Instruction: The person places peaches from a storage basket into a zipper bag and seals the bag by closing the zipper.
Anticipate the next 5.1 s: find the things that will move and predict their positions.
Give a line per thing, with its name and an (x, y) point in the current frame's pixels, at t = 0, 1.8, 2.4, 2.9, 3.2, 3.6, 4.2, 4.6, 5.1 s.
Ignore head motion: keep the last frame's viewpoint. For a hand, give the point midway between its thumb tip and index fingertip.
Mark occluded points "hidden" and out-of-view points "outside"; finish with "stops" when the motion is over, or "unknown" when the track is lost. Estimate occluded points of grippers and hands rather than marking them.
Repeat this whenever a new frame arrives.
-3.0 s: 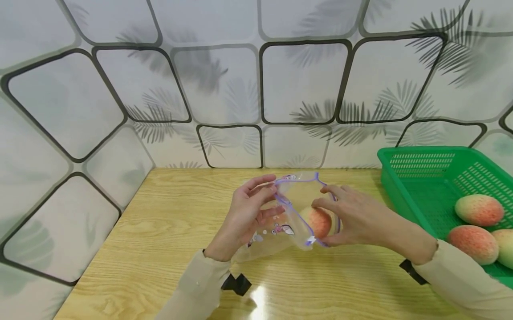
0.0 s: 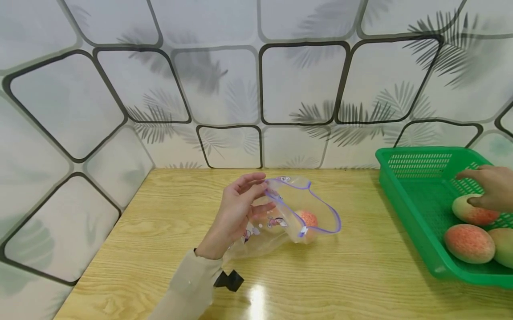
red and yellow peach: (475, 210) hidden (428, 175) (392, 182) (370, 191) (335, 203) (309, 197) (302, 195) (300, 197)
left hand: (266, 181) (271, 191) (275, 184) (279, 195) (282, 189) (287, 187) (286, 188) (282, 188) (279, 187)

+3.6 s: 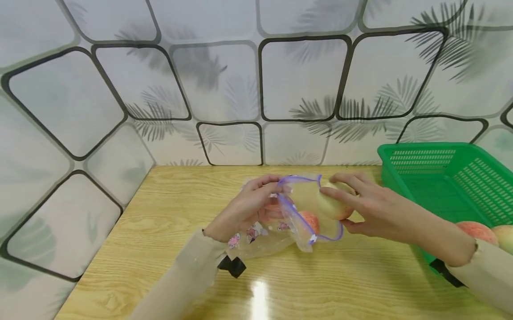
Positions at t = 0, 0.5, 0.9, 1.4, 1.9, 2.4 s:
clear zipper bag with purple seal: (285, 219) (283, 218) (281, 216) (280, 216) (279, 215) (285, 199)
red and yellow peach: (304, 226) (304, 226) (304, 226) (304, 226) (304, 226) (305, 209)
red and yellow peach: (335, 201) (309, 195) (302, 192) (300, 194) (295, 197) (292, 178)
left hand: (287, 184) (286, 186) (282, 185) (279, 184) (277, 183) (271, 163)
right hand: (332, 207) (313, 202) (308, 201) (311, 182) (311, 187) (326, 192)

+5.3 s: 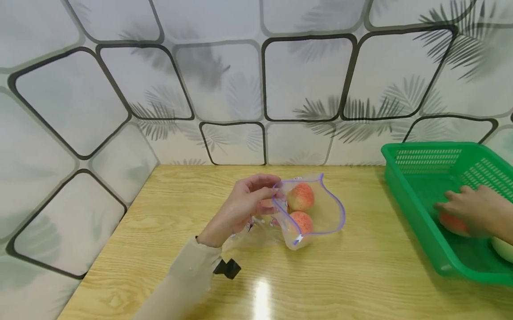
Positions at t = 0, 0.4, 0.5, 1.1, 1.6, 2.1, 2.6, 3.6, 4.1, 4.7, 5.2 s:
red and yellow peach: (457, 220) (446, 209) (446, 209) hidden hidden (468, 166) (450, 167) (386, 178) (352, 188) (318, 213) (307, 216)
right hand: (452, 217) (441, 206) (438, 206) (449, 205) (460, 192) (457, 182) (446, 177) (376, 187) (341, 199) (313, 220) (306, 215)

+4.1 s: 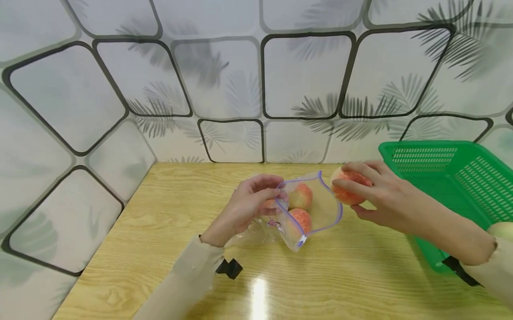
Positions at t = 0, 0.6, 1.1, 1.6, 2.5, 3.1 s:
red and yellow peach: (350, 186) (316, 210) (305, 214) (298, 203) stops
left hand: (282, 187) (282, 185) (281, 186) (279, 184) (283, 179) (281, 175)
right hand: (340, 196) (312, 217) (305, 212) (296, 208) (292, 195) (308, 202)

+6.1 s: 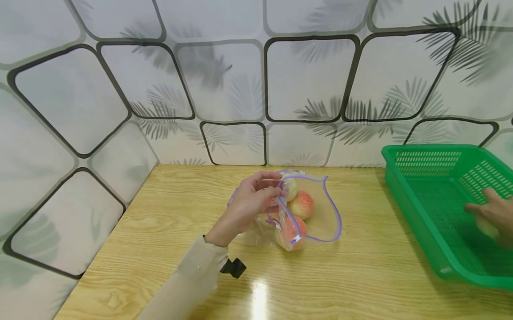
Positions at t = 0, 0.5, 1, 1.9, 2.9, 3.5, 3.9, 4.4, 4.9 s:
red and yellow peach: hidden hidden (462, 198) (429, 184) (402, 188) (369, 200) (342, 208) (313, 210) (319, 218)

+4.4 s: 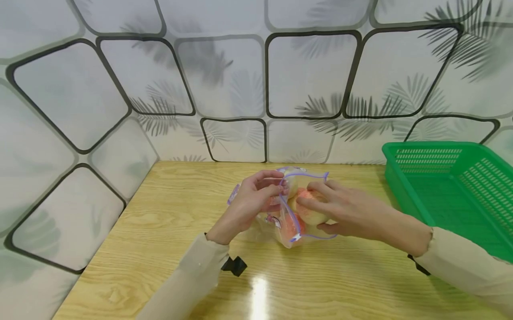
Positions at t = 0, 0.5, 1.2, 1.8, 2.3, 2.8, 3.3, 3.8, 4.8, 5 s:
clear zipper bag with purple seal: (285, 207) (285, 207) (283, 204) (282, 203) (296, 186) (297, 203) (296, 195) (303, 198) (304, 211) (304, 211)
red and yellow peach: (290, 229) (290, 229) (290, 229) (284, 216) (278, 204) (296, 235) (297, 221) (300, 223) (304, 233) (304, 233)
red and yellow peach: (290, 185) (290, 185) (290, 185) (290, 185) (277, 200) (265, 214) (265, 207) (272, 208) (276, 219) (276, 220)
red and yellow peach: (301, 202) (301, 202) (301, 202) (301, 202) (321, 204) (322, 211) (320, 201) (327, 214) (334, 224) (335, 226)
red and yellow peach: (313, 207) (319, 215) (322, 221) (322, 221) (308, 180) (286, 183) (286, 178) (288, 183) (303, 201) (303, 202)
left hand: (283, 182) (280, 180) (301, 211) (300, 238) (253, 173) (237, 164) (233, 168) (247, 166) (254, 173) (251, 173)
right hand: (311, 216) (317, 219) (334, 182) (338, 184) (353, 161) (357, 160) (361, 156) (279, 163) (265, 171) (267, 172)

